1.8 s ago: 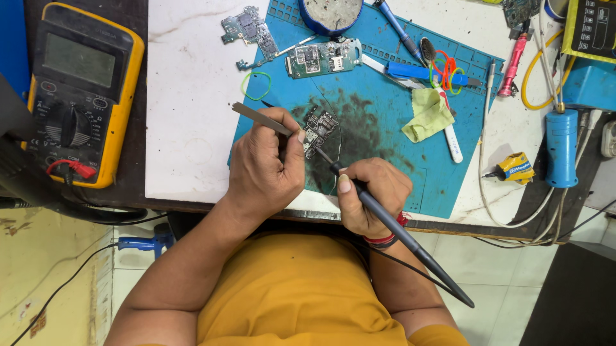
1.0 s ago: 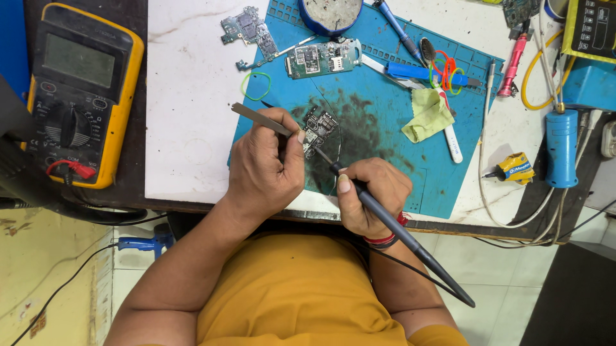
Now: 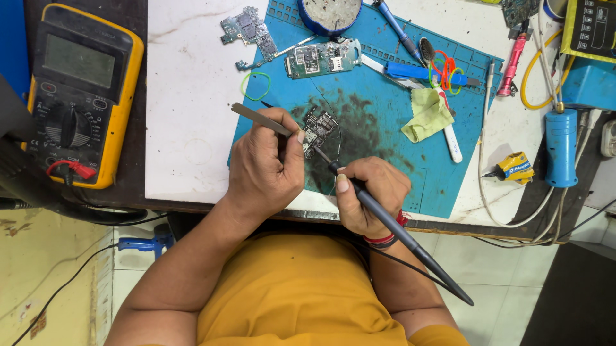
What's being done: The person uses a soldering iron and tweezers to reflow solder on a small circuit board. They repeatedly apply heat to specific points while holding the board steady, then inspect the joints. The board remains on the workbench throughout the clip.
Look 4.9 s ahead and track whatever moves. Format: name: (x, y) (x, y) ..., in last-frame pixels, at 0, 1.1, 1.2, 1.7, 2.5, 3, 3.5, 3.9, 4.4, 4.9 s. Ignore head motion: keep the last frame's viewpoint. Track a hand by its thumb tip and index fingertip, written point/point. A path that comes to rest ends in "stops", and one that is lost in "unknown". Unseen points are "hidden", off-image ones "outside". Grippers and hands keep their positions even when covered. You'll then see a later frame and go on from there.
dark blue soldering iron: (384, 215) (386, 217) (388, 218) (387, 213) (386, 213) (384, 212) (384, 212) (379, 200) (347, 189) (380, 203)
right hand: (342, 172)/(348, 174) (344, 173)/(350, 176) (346, 173)/(352, 176) (347, 169)/(352, 173) (346, 168)/(352, 174) (344, 167)/(350, 172) (345, 168)/(351, 173) (347, 161)/(353, 153) (331, 158)/(337, 140) (349, 163)/(365, 148)

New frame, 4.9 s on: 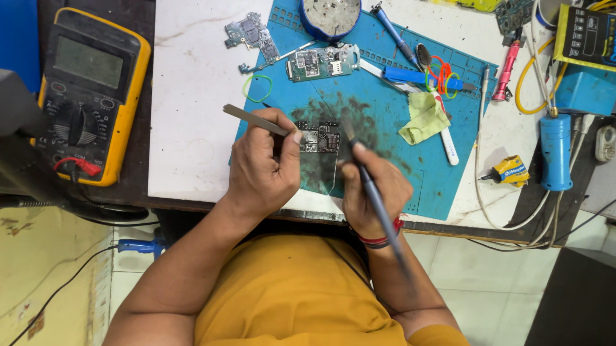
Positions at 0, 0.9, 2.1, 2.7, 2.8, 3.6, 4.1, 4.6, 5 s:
dark blue soldering iron: (375, 202) (380, 202) (384, 202) (383, 202) (384, 202) (380, 202) (349, 179) (346, 187) (389, 212)
right hand: (345, 163)/(360, 148) (338, 166)/(343, 164) (340, 167)/(346, 165) (338, 166)/(344, 164) (339, 166)/(345, 164) (338, 167)/(344, 165) (334, 155)/(335, 135) (328, 155)/(340, 138) (344, 166)/(351, 157)

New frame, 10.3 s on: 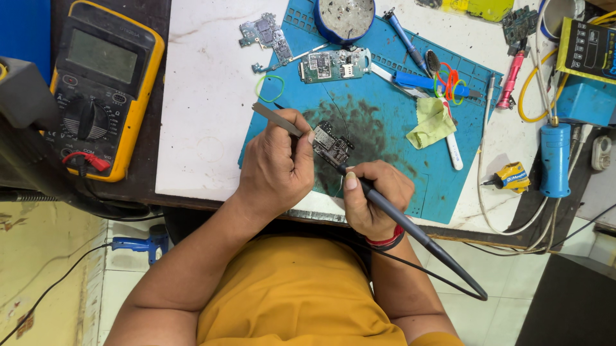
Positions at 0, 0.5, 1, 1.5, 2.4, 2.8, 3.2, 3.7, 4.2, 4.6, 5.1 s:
dark blue soldering iron: (396, 213) (394, 214) (394, 213) (394, 213) (393, 214) (397, 214) (396, 215) (403, 218) (435, 239) (348, 214) (371, 202)
metal tweezers: (284, 123) (284, 124) (283, 123) (283, 123) (284, 123) (282, 123) (283, 123) (284, 125) (282, 140) (280, 150) (281, 136)
small black circuit board: (331, 145) (331, 145) (331, 144) (330, 144) (331, 145) (330, 145) (330, 145) (330, 147) (328, 164) (327, 175) (331, 150)
left hand: (310, 135)/(301, 125) (310, 134)/(301, 122) (310, 134)/(300, 123) (309, 135)/(301, 124) (309, 135)/(301, 124) (310, 134)/(300, 123) (309, 135)/(299, 124) (309, 136)/(301, 126) (310, 152)/(301, 143) (308, 157)/(298, 146) (311, 144)/(303, 135)
right hand: (349, 172)/(354, 174) (348, 171)/(352, 174) (348, 171)/(353, 174) (349, 171)/(354, 174) (350, 171)/(354, 175) (351, 171)/(356, 175) (351, 172)/(357, 175) (365, 174)/(368, 172) (392, 192)/(394, 193) (329, 199)/(347, 171) (346, 176)/(375, 154)

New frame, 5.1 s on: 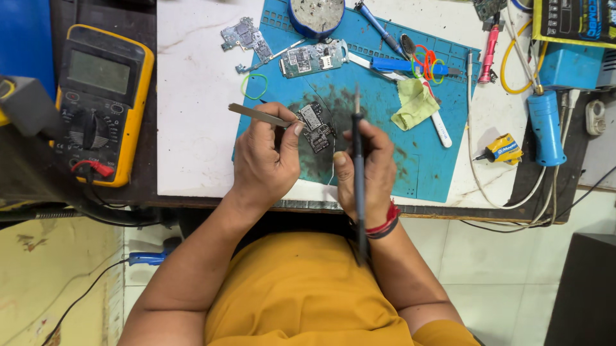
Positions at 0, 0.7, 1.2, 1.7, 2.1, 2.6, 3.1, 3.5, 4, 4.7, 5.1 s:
dark blue soldering iron: (359, 173) (370, 188) (368, 191) (370, 179) (367, 190) stops
small black circuit board: (316, 127) (315, 116) (316, 120) (316, 120) (317, 116) stops
right hand: (333, 151)/(358, 127) (336, 155)/(343, 152) (335, 158)/(342, 155) (342, 149)/(353, 141) (337, 155)/(344, 151) stops

